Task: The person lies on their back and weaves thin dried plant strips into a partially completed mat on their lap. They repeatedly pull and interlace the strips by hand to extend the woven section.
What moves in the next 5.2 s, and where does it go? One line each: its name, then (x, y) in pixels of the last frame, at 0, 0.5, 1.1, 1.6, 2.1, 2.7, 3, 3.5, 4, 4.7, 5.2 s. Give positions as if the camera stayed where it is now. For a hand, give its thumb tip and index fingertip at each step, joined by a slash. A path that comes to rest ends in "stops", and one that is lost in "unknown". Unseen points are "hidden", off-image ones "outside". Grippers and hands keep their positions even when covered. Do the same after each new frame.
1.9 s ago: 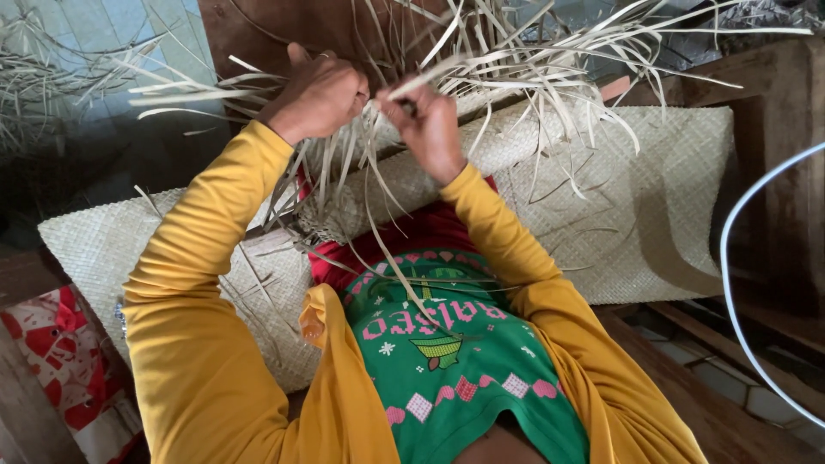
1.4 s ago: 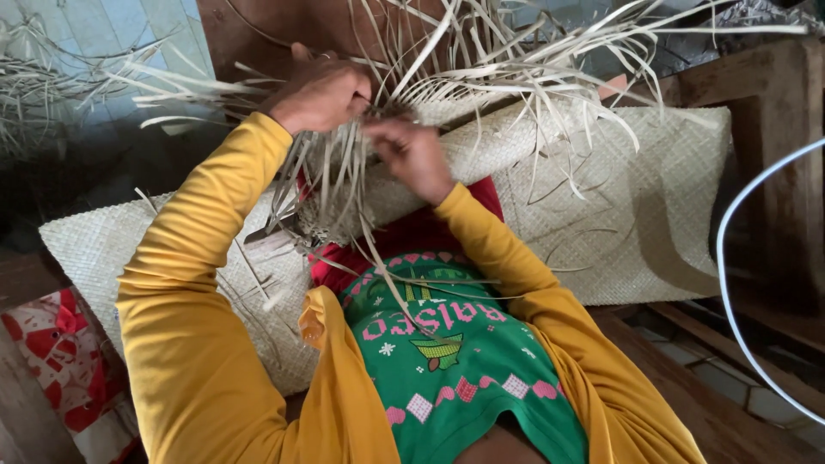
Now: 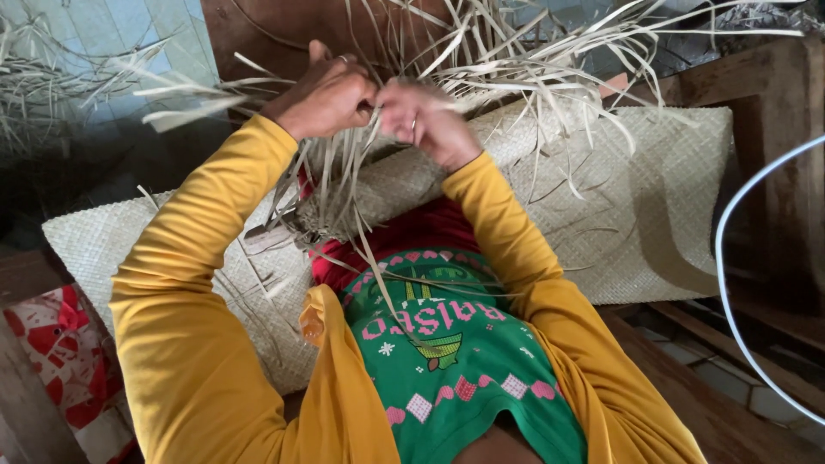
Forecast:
left hand: (363, 108)/(347, 115) (368, 106)/(367, 119) (369, 106)/(372, 115) (376, 113)/(369, 113) (378, 104)/(361, 115) (377, 104)/(355, 112) (374, 121)/(365, 114) (381, 111)/(373, 112) (377, 108)/(377, 100) (381, 109)/(357, 108) (379, 108)/(366, 110)
right hand: (391, 95)/(378, 102) (386, 101)/(382, 106) (386, 108)/(382, 107) (372, 143)/(362, 126) (368, 130)/(378, 148) (388, 122)/(379, 134) (401, 77)/(380, 90) (393, 100)/(396, 96) (369, 127)/(368, 129) (369, 132)/(370, 139) (387, 100)/(388, 108)

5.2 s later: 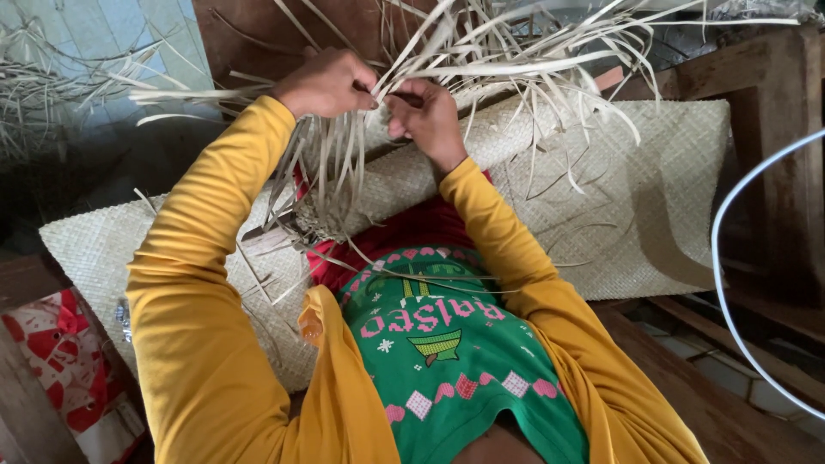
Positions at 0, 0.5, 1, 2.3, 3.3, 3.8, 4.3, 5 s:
left hand: (378, 107)/(365, 108) (383, 107)/(374, 112) (373, 103)/(355, 104) (376, 78)/(363, 86) (341, 94)/(349, 88) (304, 97)/(292, 104) (32, 138)/(51, 34) (363, 91)/(358, 103)
right hand: (386, 99)/(388, 106) (387, 113)/(389, 108) (377, 140)/(364, 128) (352, 151)/(345, 137) (360, 161)/(357, 143) (392, 115)/(377, 83) (384, 99)/(387, 81) (400, 75)/(392, 61)

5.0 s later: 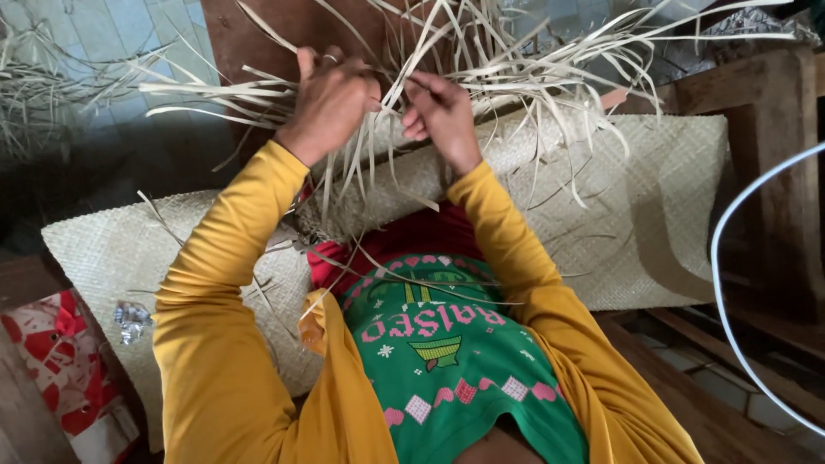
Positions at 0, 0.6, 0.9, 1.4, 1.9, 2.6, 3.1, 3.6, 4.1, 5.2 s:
right hand: (410, 89)/(403, 75) (396, 113)/(390, 102) (390, 105)/(385, 97) (386, 106)/(386, 99) (377, 134)/(368, 122) (374, 137)/(386, 149) (385, 137)/(385, 140) (415, 83)/(398, 92) (392, 107)/(392, 100) (382, 135)/(383, 138)

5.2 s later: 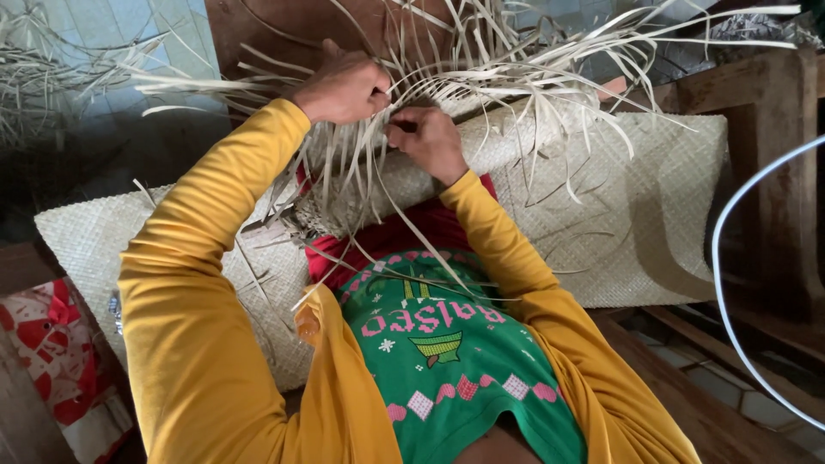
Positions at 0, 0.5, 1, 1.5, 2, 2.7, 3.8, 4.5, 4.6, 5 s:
left hand: (388, 99)/(365, 107) (382, 108)/(366, 107) (390, 102)/(365, 106) (395, 108)/(387, 109) (391, 102)/(370, 104) (389, 102)/(371, 105) (411, 48)/(396, 68) (373, 110)/(385, 99) (384, 132)/(386, 123) (387, 96)/(386, 95)
right hand: (385, 127)/(386, 131) (447, 82)/(418, 89) (410, 103)/(405, 90) (407, 103)/(406, 90) (405, 101)/(406, 96) (381, 139)/(373, 120) (378, 147)/(359, 130) (381, 155)/(388, 165) (378, 155)/(382, 159) (374, 151)/(374, 151)

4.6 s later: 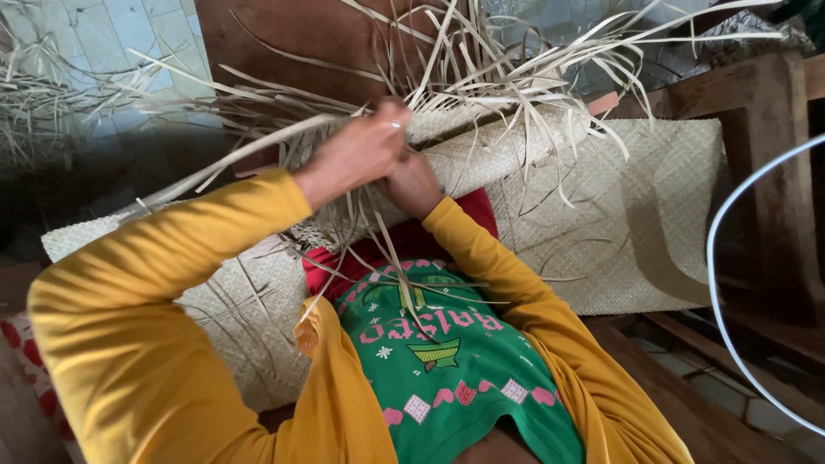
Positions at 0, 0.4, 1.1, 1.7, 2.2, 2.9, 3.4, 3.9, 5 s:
partly woven straw mat with loose strips: (436, 150) (437, 148) (436, 146) (426, 149) (420, 151) (419, 157) (429, 158) stops
left hand: (379, 139)/(381, 130) (379, 105)/(379, 104) (327, 130)/(327, 124) (331, 142)/(330, 135) (322, 148)/(328, 129) (272, 90)/(287, 95) (365, 129)/(373, 116) (247, 76)/(248, 90) (371, 111)/(381, 123)
right hand: (376, 162)/(379, 166) (371, 158)/(372, 158) (383, 149)/(381, 114) (378, 137)/(368, 114) (393, 112)/(375, 91) (415, 75)/(430, 49) (401, 125)/(399, 116) (392, 129)/(390, 125) (398, 110)/(391, 106)

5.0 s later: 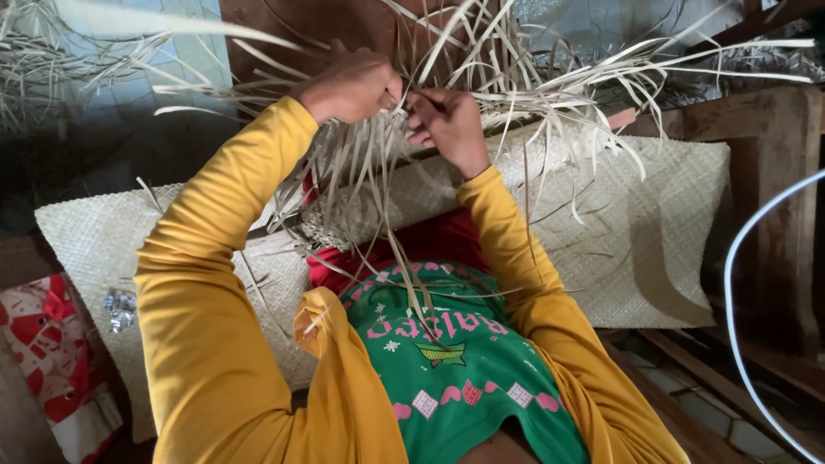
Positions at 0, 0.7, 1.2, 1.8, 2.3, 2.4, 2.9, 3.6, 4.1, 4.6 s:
left hand: (384, 102)/(393, 114) (383, 101)/(390, 113) (392, 102)/(381, 117) (395, 106)/(390, 112) (399, 102)/(394, 112) (397, 100)/(392, 111) (399, 99)/(398, 114) (395, 99)/(395, 112) (396, 104)/(389, 116) (406, 107)/(380, 112)
right hand: (411, 103)/(404, 97) (401, 100)/(403, 95) (402, 99)/(413, 103) (397, 133)/(390, 120) (394, 122)/(392, 130) (391, 127)/(392, 126) (397, 135)/(392, 143) (412, 100)/(413, 104) (399, 130)/(400, 131) (397, 131)/(404, 150)

